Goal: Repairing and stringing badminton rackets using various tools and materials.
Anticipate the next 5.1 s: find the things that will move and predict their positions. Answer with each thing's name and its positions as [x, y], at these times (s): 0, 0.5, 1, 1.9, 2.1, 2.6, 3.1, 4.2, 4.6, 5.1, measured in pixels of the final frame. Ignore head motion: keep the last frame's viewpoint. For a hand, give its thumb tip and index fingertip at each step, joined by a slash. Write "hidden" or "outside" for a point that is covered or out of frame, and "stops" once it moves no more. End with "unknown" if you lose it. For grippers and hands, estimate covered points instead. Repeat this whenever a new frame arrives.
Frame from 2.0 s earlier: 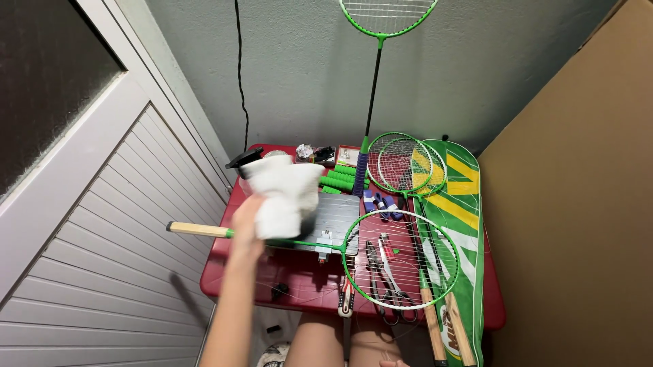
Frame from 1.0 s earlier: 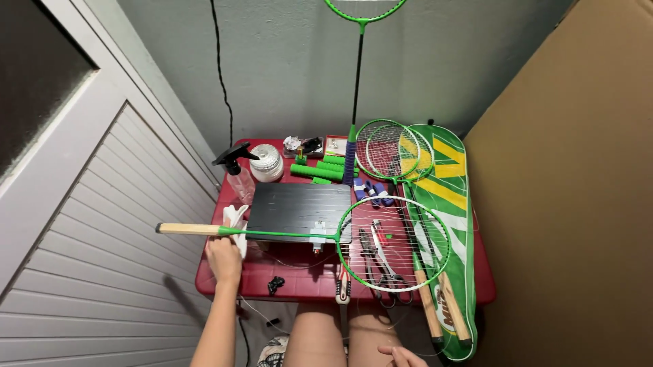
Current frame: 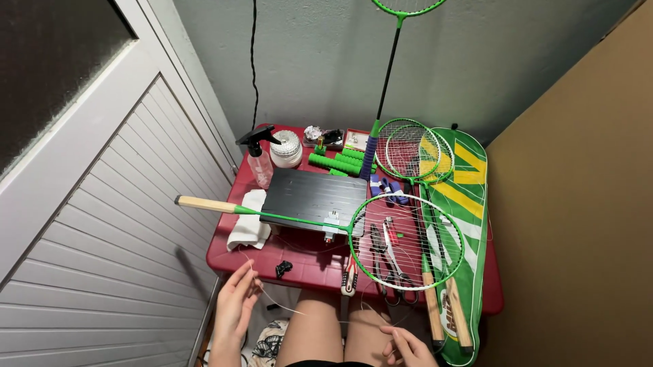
thin white racket string: [311, 317] [341, 346] [350, 347] [373, 348] stops
left hand: [249, 275]/[251, 263] [287, 363]/[297, 360] [273, 342]/[281, 335] [355, 289]/[356, 274] [384, 289]/[378, 274] [393, 295]/[390, 276] [390, 291]/[386, 278] stops
right hand: [395, 334]/[383, 331] [406, 338]/[392, 334] [449, 334]/[435, 326] [426, 281]/[424, 271] [419, 288]/[420, 277] [415, 295]/[418, 276] [426, 295]/[425, 274] [424, 287]/[419, 289] [425, 287]/[419, 289] [422, 275]/[418, 272]

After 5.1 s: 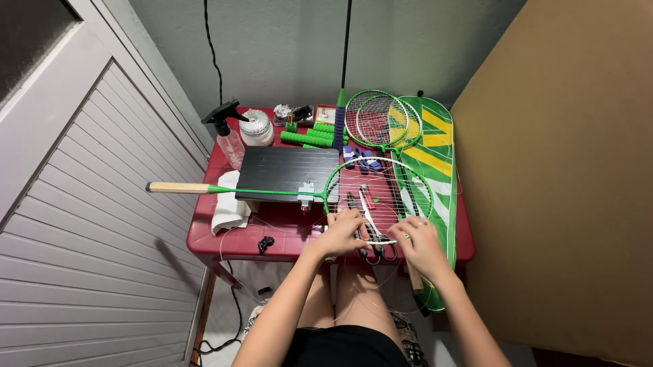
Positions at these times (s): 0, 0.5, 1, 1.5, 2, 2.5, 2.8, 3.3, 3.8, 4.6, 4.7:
left hand: [369, 252]/[362, 240] [368, 253]/[367, 232] [371, 249]/[361, 237] [370, 249]/[365, 223] [369, 251]/[364, 232] [369, 240]/[362, 231] [363, 226]/[360, 225] [360, 212]/[360, 222] [355, 214]/[358, 224] [358, 201]/[361, 218] [359, 200]/[361, 218]
right hand: [396, 231]/[393, 229] [386, 230]/[383, 235] [384, 224]/[381, 229] [384, 225]/[382, 230] [386, 221]/[381, 231] [386, 219]/[379, 220] [387, 219]/[386, 222] [390, 215]/[386, 227] [388, 218]/[384, 222] [395, 208]/[386, 215] [393, 209]/[386, 217]

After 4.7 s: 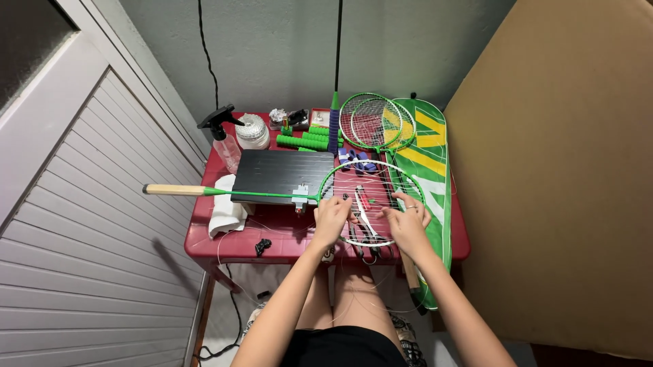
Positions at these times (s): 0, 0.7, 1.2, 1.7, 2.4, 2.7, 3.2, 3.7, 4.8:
left hand: [351, 203]/[354, 220] [349, 210]/[354, 222] [354, 213]/[354, 221] [349, 204]/[349, 221] [349, 207]/[350, 215] [350, 210]/[349, 215] [345, 201]/[349, 215] [344, 201]/[347, 216] [349, 203]/[350, 202]
right hand: [385, 210]/[379, 218] [391, 204]/[382, 217] [383, 212]/[381, 216] [388, 209]/[385, 219] [388, 209]/[386, 214] [392, 204]/[388, 216] [422, 189]/[424, 179] [423, 190]/[410, 187] [379, 202]/[380, 205]

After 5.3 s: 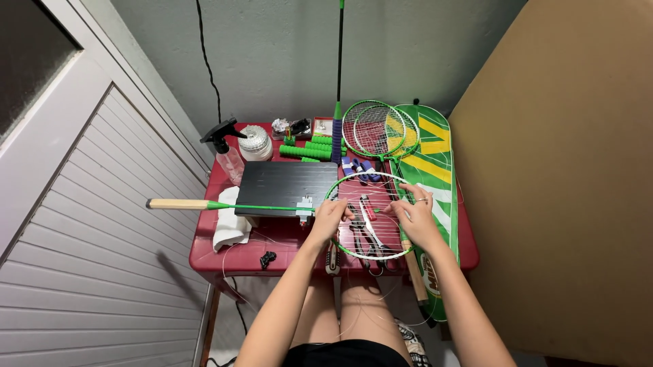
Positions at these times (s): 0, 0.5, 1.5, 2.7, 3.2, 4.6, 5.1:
left hand: [346, 199]/[352, 216] [351, 206]/[356, 208] [353, 195]/[348, 211] [343, 193]/[349, 209] [347, 191]/[351, 206] [353, 197]/[354, 202] [339, 185]/[348, 201]
right hand: [393, 206]/[388, 212] [393, 204]/[391, 213] [398, 202]/[392, 206] [394, 197]/[389, 203] [389, 200]/[383, 204] [382, 190]/[381, 200] [398, 194]/[390, 200]

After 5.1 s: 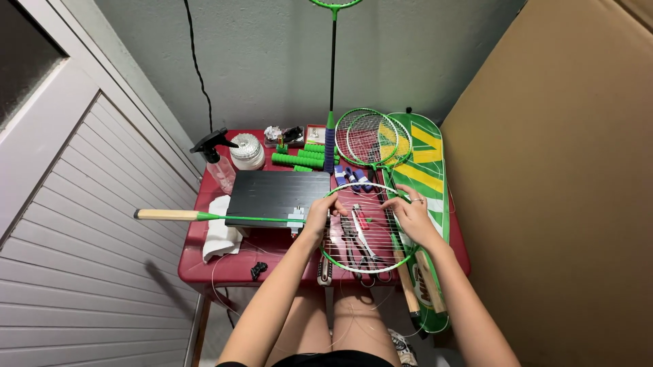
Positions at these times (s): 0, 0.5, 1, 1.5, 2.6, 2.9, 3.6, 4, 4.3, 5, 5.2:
left hand: [334, 194]/[343, 211] [340, 192]/[348, 209] [345, 207]/[342, 212] [321, 221]/[318, 202] [319, 218]/[315, 212] [320, 218]/[317, 212] [321, 218]/[318, 213] [321, 219]/[317, 208] [319, 219]/[316, 213] [318, 216]/[316, 209] [318, 216]/[314, 214]
right hand: [393, 203]/[385, 209] [386, 205]/[383, 213] [371, 208]/[370, 204] [329, 209]/[339, 213] [337, 205]/[342, 209] [336, 204]/[337, 208] [393, 215]/[395, 211] [397, 212]/[398, 210] [402, 211]/[402, 212] [337, 196]/[345, 218] [337, 196]/[350, 217]

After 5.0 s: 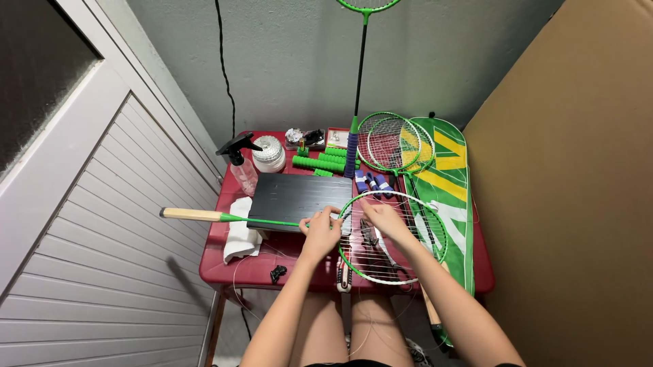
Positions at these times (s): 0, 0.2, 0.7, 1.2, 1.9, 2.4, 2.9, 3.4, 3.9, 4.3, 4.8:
right hand: [362, 202]/[369, 224] [362, 202]/[375, 224] [424, 214]/[426, 211] [428, 221]/[430, 217] [412, 218]/[412, 216] [370, 212]/[373, 207] [384, 206]/[378, 201] [403, 210]/[391, 205] [433, 220]/[433, 216] [416, 211]/[417, 209] [402, 209]/[402, 207]

